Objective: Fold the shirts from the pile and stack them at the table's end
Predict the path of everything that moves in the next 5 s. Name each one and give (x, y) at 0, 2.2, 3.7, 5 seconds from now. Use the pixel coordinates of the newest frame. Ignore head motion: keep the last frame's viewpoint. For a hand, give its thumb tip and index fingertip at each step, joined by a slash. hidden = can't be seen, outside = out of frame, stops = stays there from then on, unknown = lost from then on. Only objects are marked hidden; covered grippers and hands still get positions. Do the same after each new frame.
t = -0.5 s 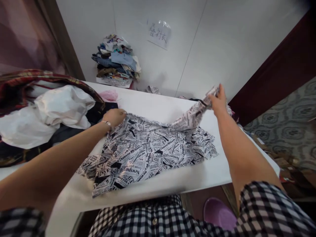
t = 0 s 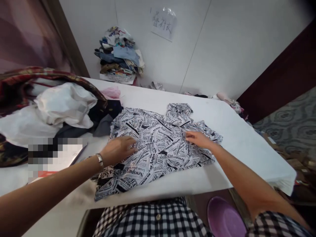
black-and-white newspaper-print shirt: (156, 146) (156, 138) (159, 138) (156, 140)
right hand: (186, 138)/(184, 132) (202, 142)/(199, 137) (203, 154)/(199, 151) (185, 101)/(186, 104)

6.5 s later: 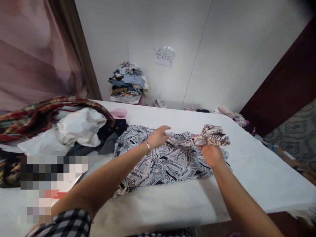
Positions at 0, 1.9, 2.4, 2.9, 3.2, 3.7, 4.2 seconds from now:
black-and-white newspaper-print shirt: (163, 159) (169, 164) (168, 162) (165, 157) (166, 156) (167, 158) (155, 161)
left hand: (168, 137)/(170, 129) (153, 165)/(155, 157) (164, 153)/(167, 151) (162, 126)/(165, 125) (163, 126)/(167, 122) unknown
right hand: (206, 135)/(202, 133) (234, 145)/(223, 141) (194, 138)/(187, 132) (194, 133)/(191, 132) (205, 145)/(201, 141) (186, 154)/(184, 136) (193, 149)/(189, 146)

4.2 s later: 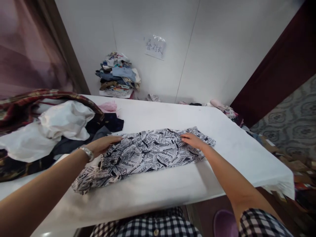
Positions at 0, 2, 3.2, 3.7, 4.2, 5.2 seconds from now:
black-and-white newspaper-print shirt: (146, 151) (149, 151) (151, 153) (151, 154) (157, 154) (178, 153)
left hand: (123, 138)/(123, 140) (120, 144)/(115, 138) unknown
right hand: (182, 139)/(179, 137) (195, 132)/(194, 130) (194, 130)/(195, 124) (178, 144)/(178, 136) (164, 148)/(164, 138) (161, 152)/(160, 142)

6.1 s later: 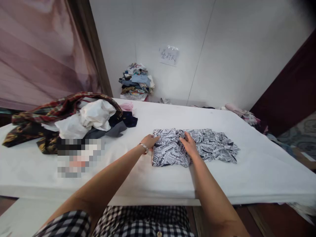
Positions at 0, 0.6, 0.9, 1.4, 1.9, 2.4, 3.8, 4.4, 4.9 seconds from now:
black-and-white newspaper-print shirt: (193, 146) (176, 145) (173, 143) (174, 145) (182, 143) (190, 144) stops
left hand: (160, 137)/(154, 138) (142, 139)/(139, 136) stops
right hand: (180, 138)/(183, 131) (178, 139)/(178, 134) (160, 160)/(159, 153) (153, 148)/(158, 138) (180, 136)/(177, 134) (194, 143)/(193, 138) (218, 157)/(220, 155) (215, 153)/(224, 149) (199, 150)/(210, 148)

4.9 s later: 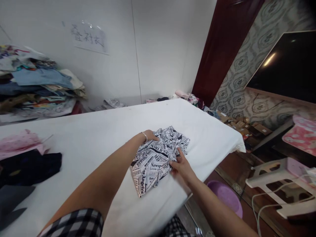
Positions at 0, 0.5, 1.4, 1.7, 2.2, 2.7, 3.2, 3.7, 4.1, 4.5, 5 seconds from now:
black-and-white newspaper-print shirt: (158, 158) (151, 143) (132, 173) (131, 175) (131, 177) (136, 170) (132, 177) (129, 179) (130, 178) (127, 181) (131, 177)
right hand: (169, 160)/(178, 147) (169, 141)/(173, 128) (167, 170)/(160, 156) (154, 160)/(153, 148) (152, 153)/(148, 151) (139, 145)/(142, 147) (150, 152)/(148, 151) (153, 167)/(149, 164) (155, 166)/(149, 159) (148, 163)/(147, 157) (149, 153)/(148, 146)

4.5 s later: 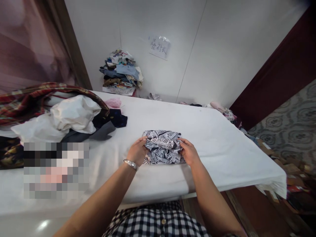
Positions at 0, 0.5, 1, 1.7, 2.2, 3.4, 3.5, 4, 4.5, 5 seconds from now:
left hand: (148, 139)/(148, 138) (149, 135)/(151, 134) (150, 134)/(150, 128) unknown
right hand: (179, 142)/(178, 139) (181, 137)/(181, 133) (183, 137)/(183, 129) (178, 128)/(180, 132) (179, 130)/(180, 129) (179, 138)/(179, 126) (179, 138)/(179, 127) (182, 138)/(180, 130) (176, 146)/(176, 139) (192, 159)/(190, 157)

